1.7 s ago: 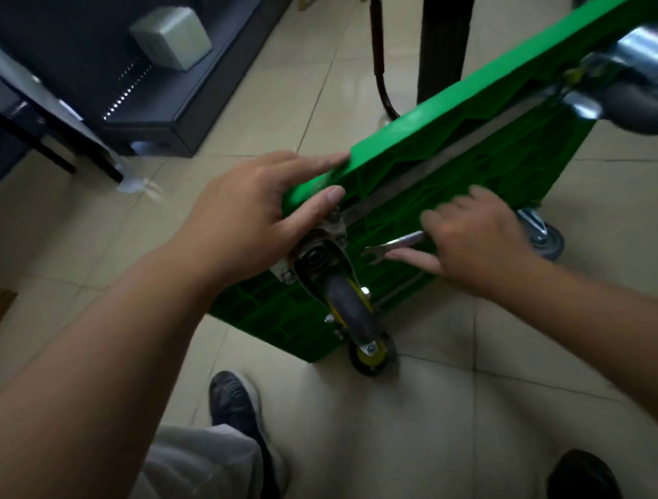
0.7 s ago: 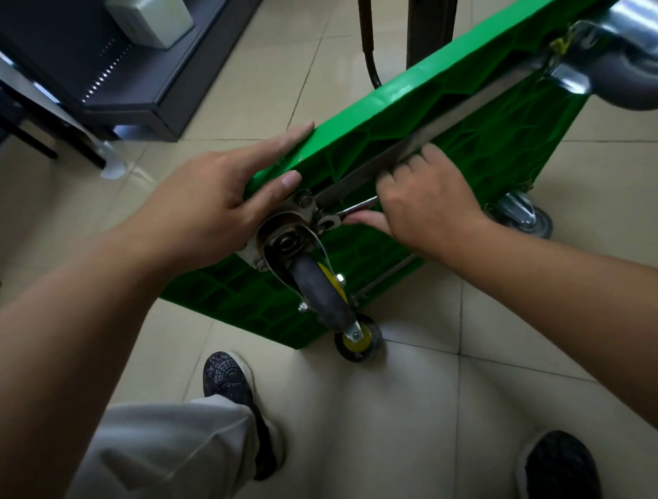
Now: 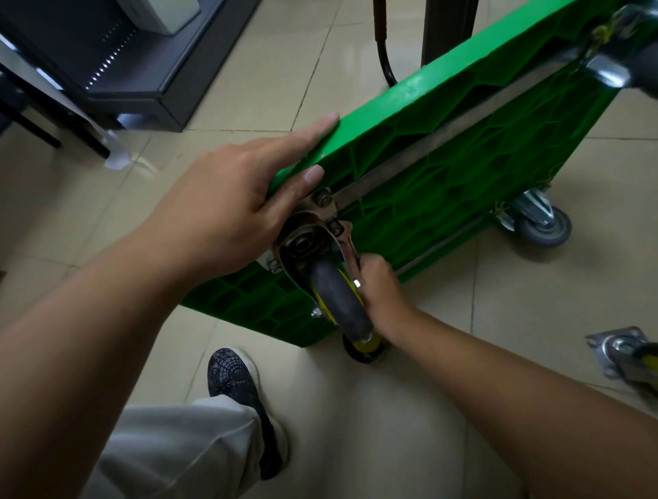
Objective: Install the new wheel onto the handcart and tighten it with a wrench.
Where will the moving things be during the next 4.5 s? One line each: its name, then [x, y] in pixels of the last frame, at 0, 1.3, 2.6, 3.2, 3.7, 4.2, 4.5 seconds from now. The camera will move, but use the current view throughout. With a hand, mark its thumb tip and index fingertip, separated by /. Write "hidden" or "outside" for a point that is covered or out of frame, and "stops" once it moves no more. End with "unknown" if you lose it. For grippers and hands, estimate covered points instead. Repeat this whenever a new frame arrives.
green platform handcart: [411, 175] [403, 162] [434, 168] [426, 169] [415, 176] [424, 176] [426, 169]
silver open-end wrench: [351, 259] [370, 202] [396, 244] [428, 348] [417, 365] [412, 376] [412, 376]
left hand: [314, 171]/[332, 107] [302, 178]/[308, 129] [301, 175]/[309, 127] [306, 191]/[317, 124] [302, 188]/[314, 125] [302, 189]/[316, 123] [306, 192]/[315, 125]
right hand: [334, 245]/[348, 283] [349, 205]/[407, 176] [386, 231]/[423, 263] [429, 367]/[428, 362] [427, 386]/[422, 385] [432, 363]/[430, 367] [444, 265]/[454, 266]

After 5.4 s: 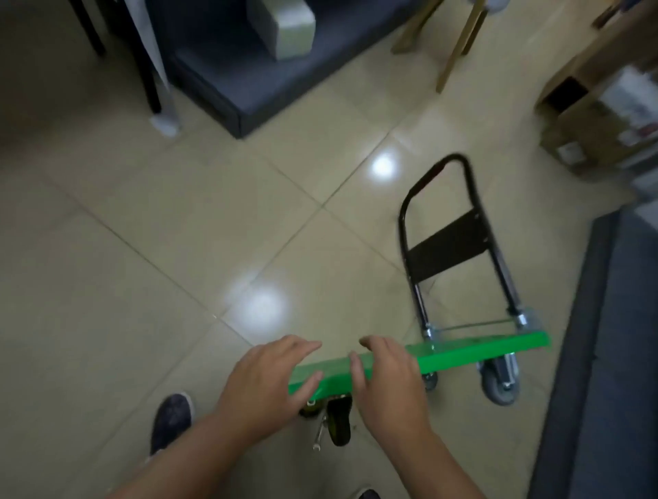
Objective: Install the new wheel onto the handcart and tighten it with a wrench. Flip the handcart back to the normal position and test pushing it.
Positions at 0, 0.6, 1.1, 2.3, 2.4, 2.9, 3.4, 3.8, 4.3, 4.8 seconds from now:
green platform handcart: [422, 360] [422, 360] [422, 360] [422, 360] [415, 349] [424, 348] [436, 335] [457, 296] [484, 241] [479, 195]
left hand: [321, 378]/[320, 350] [392, 67]/[399, 59] [442, 9]/[445, 13] [445, 162]/[460, 167] [449, 167]/[449, 168] [529, 168]/[521, 160] [567, 137]/[626, 184] [597, 119]/[601, 139] [615, 103]/[620, 111] [615, 63]/[619, 74]
right hand: [351, 357]/[359, 351] [499, 143]/[517, 139] [501, 74]/[500, 87] [463, 177]/[460, 186] [458, 178]/[459, 185] [467, 133]/[461, 148] [488, 120]/[475, 125] [556, 108]/[544, 113] [600, 85]/[604, 83] [584, 42]/[573, 43]

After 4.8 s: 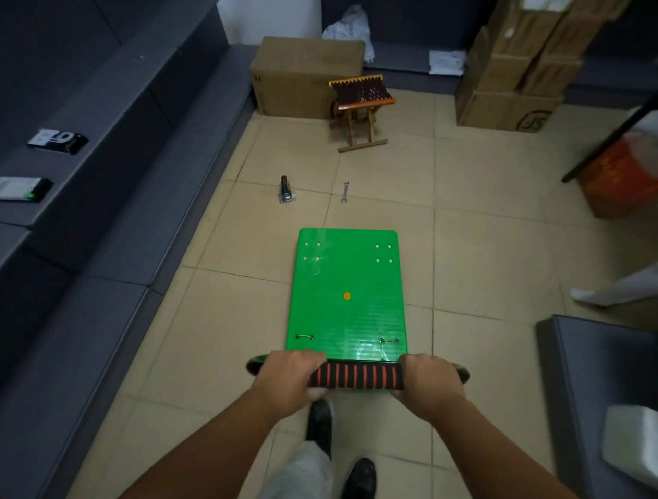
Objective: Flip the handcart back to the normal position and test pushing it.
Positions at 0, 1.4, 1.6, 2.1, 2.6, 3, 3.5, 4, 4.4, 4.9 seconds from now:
green platform handcart: [347, 296] [337, 441] [337, 448] [341, 429] [357, 362] [372, 303] [383, 234] [397, 186] [399, 166] [389, 178]
left hand: [330, 390]/[321, 370] outside outside outside outside/[305, 476] [353, 371]/[340, 348] [378, 229]/[366, 238] [402, 147]/[385, 164] [403, 128]/[389, 140] [407, 158]/[392, 161]
right hand: [390, 381]/[401, 373] outside outside outside outside [388, 380]/[406, 383] [406, 252]/[419, 260] [422, 165]/[434, 177] [424, 142]/[436, 155] [435, 143]/[437, 162]

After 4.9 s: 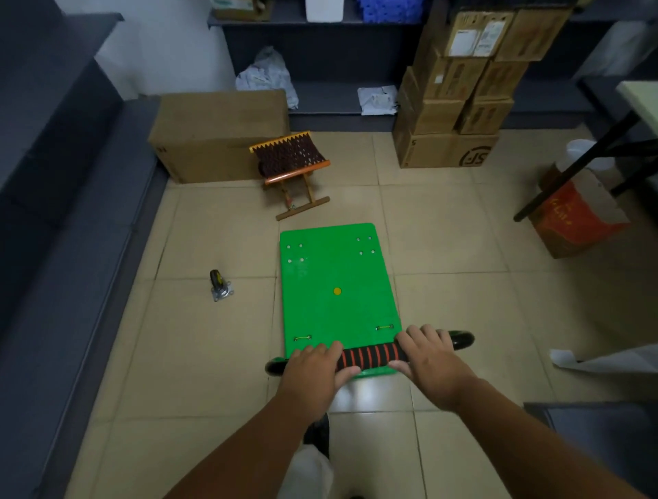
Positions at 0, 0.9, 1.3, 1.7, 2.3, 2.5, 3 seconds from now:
green platform handcart: [337, 291] outside outside outside hidden hidden hidden
left hand: [356, 364]/[335, 357] outside outside outside unknown
right hand: [392, 355]/[398, 345] outside outside outside unknown

